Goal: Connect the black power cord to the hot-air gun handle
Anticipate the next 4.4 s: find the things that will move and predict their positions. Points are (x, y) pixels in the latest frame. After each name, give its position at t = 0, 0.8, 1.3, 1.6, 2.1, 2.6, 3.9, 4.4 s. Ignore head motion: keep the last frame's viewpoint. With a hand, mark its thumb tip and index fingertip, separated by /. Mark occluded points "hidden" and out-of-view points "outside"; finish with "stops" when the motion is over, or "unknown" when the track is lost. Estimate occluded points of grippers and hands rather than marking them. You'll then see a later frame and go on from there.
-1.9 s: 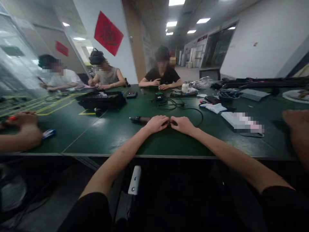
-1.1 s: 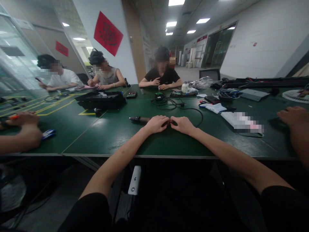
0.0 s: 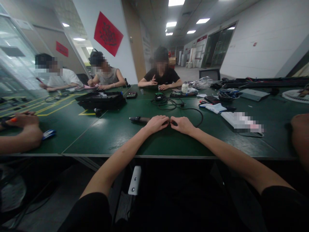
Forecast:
dark cylindrical hot-air gun handle: (147, 121) (147, 121) (147, 121) (147, 121) (147, 121) (147, 121) (144, 121) (114, 123)
black power cord: (198, 111) (198, 111) (198, 111) (198, 111) (198, 111) (198, 111) (195, 111) (156, 119)
left hand: (168, 125)/(168, 122) (168, 125)/(169, 122) (168, 124)/(168, 122) (167, 125)/(168, 122) (168, 124)/(169, 122) (168, 125)/(169, 122) (165, 122)/(164, 122) (136, 116)/(134, 115)
right hand: (172, 124)/(171, 123) (172, 124)/(171, 122) (172, 124)/(171, 123) (172, 124)/(172, 122) (172, 124)/(172, 123) (172, 124)/(171, 122) (168, 121)/(167, 121) outside/(154, 231)

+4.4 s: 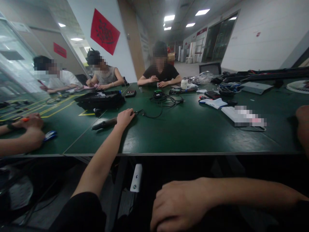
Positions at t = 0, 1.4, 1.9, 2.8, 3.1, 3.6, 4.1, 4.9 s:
dark cylindrical hot-air gun handle: (113, 122) (104, 125) (104, 126) (103, 126) (104, 126) (131, 120) (149, 123) (150, 123)
black power cord: (155, 117) (148, 113) (148, 113) (148, 113) (151, 114) (191, 115) (206, 117) (207, 117)
left hand: (135, 114)/(133, 114) (124, 113)/(123, 112) (124, 113)/(123, 112) (125, 114)/(118, 114) (127, 114)/(121, 115) (153, 120)/(150, 118) (174, 127)/(170, 124) (174, 127)/(171, 123)
right hand: (161, 231)/(153, 227) (173, 168)/(169, 165) (160, 223)/(156, 213) (162, 216)/(164, 213) (161, 219)/(155, 213) (160, 215)/(155, 211) (161, 189)/(159, 198) (138, 206)/(139, 202)

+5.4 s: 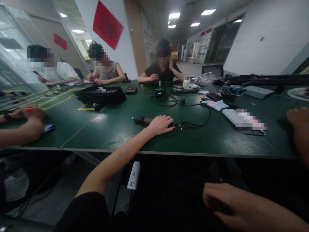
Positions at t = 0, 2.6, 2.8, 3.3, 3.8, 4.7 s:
black power cord: (209, 119) (209, 119) (209, 119) (207, 112) (202, 107) (202, 110)
left hand: (175, 127)/(172, 123) (173, 128)/(173, 123) (173, 127)/(173, 123) (171, 123)/(173, 120) stops

